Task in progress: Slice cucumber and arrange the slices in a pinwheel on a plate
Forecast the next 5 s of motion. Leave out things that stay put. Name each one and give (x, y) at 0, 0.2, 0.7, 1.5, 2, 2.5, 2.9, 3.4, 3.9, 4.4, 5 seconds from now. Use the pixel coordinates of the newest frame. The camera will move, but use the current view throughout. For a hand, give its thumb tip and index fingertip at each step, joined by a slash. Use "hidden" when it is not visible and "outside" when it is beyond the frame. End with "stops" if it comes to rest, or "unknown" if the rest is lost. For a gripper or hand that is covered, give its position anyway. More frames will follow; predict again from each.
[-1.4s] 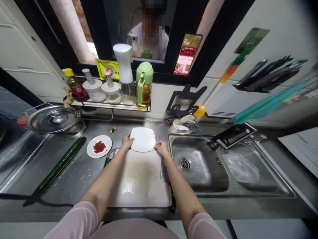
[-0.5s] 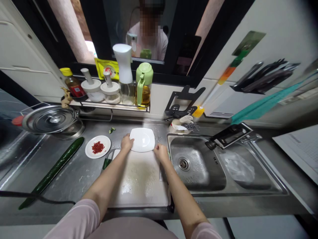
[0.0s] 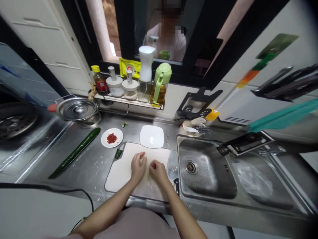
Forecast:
short cucumber piece: (119, 154) (119, 154) (119, 154) (117, 153) (117, 154) (125, 160) (134, 169) (136, 172) stops
black-handled kitchen knife: (175, 175) (175, 175) (175, 175) (175, 175) (174, 180) (174, 181) (174, 182) (169, 179) (153, 176) (146, 179) (143, 178)
left hand: (144, 157)/(144, 152) (132, 172)/(133, 168) (115, 170)/(116, 166) (118, 155)/(114, 151) (120, 154)/(115, 151) (127, 162)/(125, 156) (135, 171)/(135, 165) (135, 173)/(137, 168) stops
right hand: (152, 167)/(151, 168) (143, 168)/(141, 170) (116, 138)/(114, 138) (167, 171)/(164, 170) (173, 185)/(177, 181) (174, 184)/(178, 182) (174, 183)/(179, 181) (167, 180)/(168, 181) (155, 180)/(155, 180) (148, 185)/(148, 183) (148, 187)/(146, 185)

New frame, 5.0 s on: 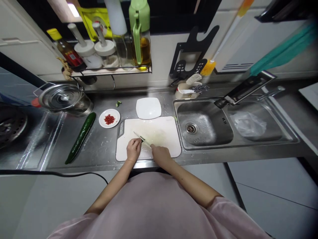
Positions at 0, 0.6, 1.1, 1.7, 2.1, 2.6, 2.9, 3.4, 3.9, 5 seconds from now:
black-handled kitchen knife: (147, 141) (146, 141) (146, 141) (146, 141) (145, 140) (146, 139) (146, 140) (146, 139) (158, 138) (166, 142)
thin cucumber slice: hidden hidden hidden hidden hidden hidden hidden hidden (153, 134) (134, 126)
left hand: (140, 141)/(142, 140) (140, 141)/(142, 140) (140, 141)/(142, 140) (140, 141)/(142, 140) (140, 141)/(142, 140) (140, 141)/(143, 139) (140, 141)/(142, 139) (140, 141)/(142, 139) (134, 138)/(133, 133) (133, 126)/(133, 126)
right hand: (155, 150)/(153, 149) (155, 149)/(152, 149) (154, 149)/(152, 149) (153, 148)/(150, 148) (153, 147)/(150, 147) (153, 146)/(150, 146) (153, 146)/(150, 145) (152, 144)/(151, 144) (165, 142)/(162, 138) (173, 147)/(171, 140)

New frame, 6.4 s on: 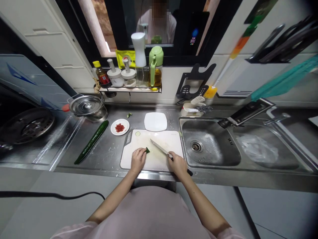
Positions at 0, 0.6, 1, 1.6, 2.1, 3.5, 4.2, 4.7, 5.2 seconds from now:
black-handled kitchen knife: (165, 151) (154, 153) (153, 154) (152, 154) (151, 153) (150, 152) (150, 151) (151, 151) (160, 148)
left hand: (145, 153)/(147, 149) (144, 153)/(147, 149) (144, 152)/(147, 148) (144, 152)/(147, 149) (143, 152)/(146, 149) (143, 152)/(146, 149) (142, 152)/(146, 149) (143, 151)/(146, 148) (138, 148)/(138, 143)
right hand: (169, 156)/(169, 153) (159, 159)/(158, 159) (158, 160)/(157, 160) (158, 162)/(157, 162) (158, 162)/(155, 160) (157, 160)/(154, 159) (156, 157)/(153, 157) (156, 157)/(154, 157) (167, 154)/(165, 150)

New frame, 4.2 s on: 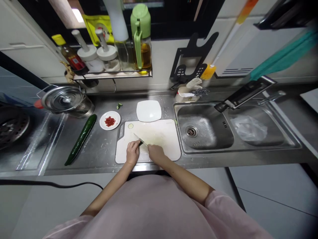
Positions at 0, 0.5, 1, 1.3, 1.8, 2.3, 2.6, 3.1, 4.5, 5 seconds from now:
black-handled kitchen knife: (145, 143) (146, 143) (155, 140) (159, 142) (163, 144) (163, 143) (163, 143) (163, 143) (152, 144) (148, 146)
thin cucumber slice: hidden hidden (149, 136) (149, 137) (150, 138) (134, 127) stops
left hand: (137, 145)/(141, 141) (138, 144)/(141, 141) (131, 142)/(132, 136) (141, 136)/(142, 132) (147, 137)/(148, 136) (132, 127)/(134, 126) (132, 125)/(133, 124) (132, 125)/(132, 124) (140, 145)/(141, 141) (140, 145)/(142, 141)
right hand: (151, 149)/(149, 149) (152, 149)/(150, 148) (163, 145)/(161, 141) (164, 147)/(163, 139) (167, 149)/(165, 140) (170, 148)/(168, 141) (169, 147)/(167, 141) (169, 146)/(167, 140) (156, 149)/(157, 149) (154, 151)/(154, 151)

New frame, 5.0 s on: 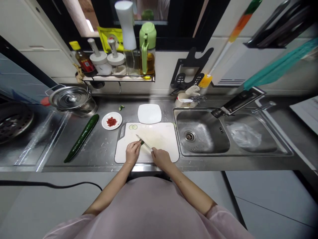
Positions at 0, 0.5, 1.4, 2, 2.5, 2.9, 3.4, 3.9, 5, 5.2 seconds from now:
black-handled kitchen knife: (148, 146) (148, 146) (146, 147) (145, 146) (144, 145) (144, 145) (144, 144) (143, 143) (156, 137) (157, 137)
right hand: (153, 152)/(153, 152) (153, 152)/(153, 152) (153, 154)/(151, 153) (153, 154)/(150, 153) (151, 152)/(149, 152) (152, 152)/(149, 151) (151, 151)/(149, 150) (150, 149)/(148, 148) (160, 142)/(160, 134) (161, 142)/(161, 133)

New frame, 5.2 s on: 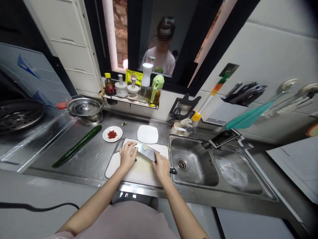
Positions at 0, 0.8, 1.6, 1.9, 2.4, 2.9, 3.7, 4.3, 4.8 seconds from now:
black-handled kitchen knife: (152, 155) (157, 165) (156, 163) (156, 162) (155, 161) (154, 160) (142, 164) (141, 165) (139, 165)
thin cucumber slice: (145, 147) (145, 154) (135, 144) stops
left hand: (137, 148)/(137, 144) (143, 152)/(144, 152) (133, 143)/(134, 143) (133, 142)/(134, 142) (132, 141)/(132, 141) (131, 156)/(132, 154) (133, 160)/(135, 158) stops
right hand: (154, 161)/(155, 152) (159, 170)/(160, 161) (161, 170)/(161, 162) (160, 168)/(161, 161) (159, 167)/(159, 160) (156, 163)/(156, 161) (146, 168)/(146, 169) (145, 170)/(144, 171) (145, 172)/(143, 171)

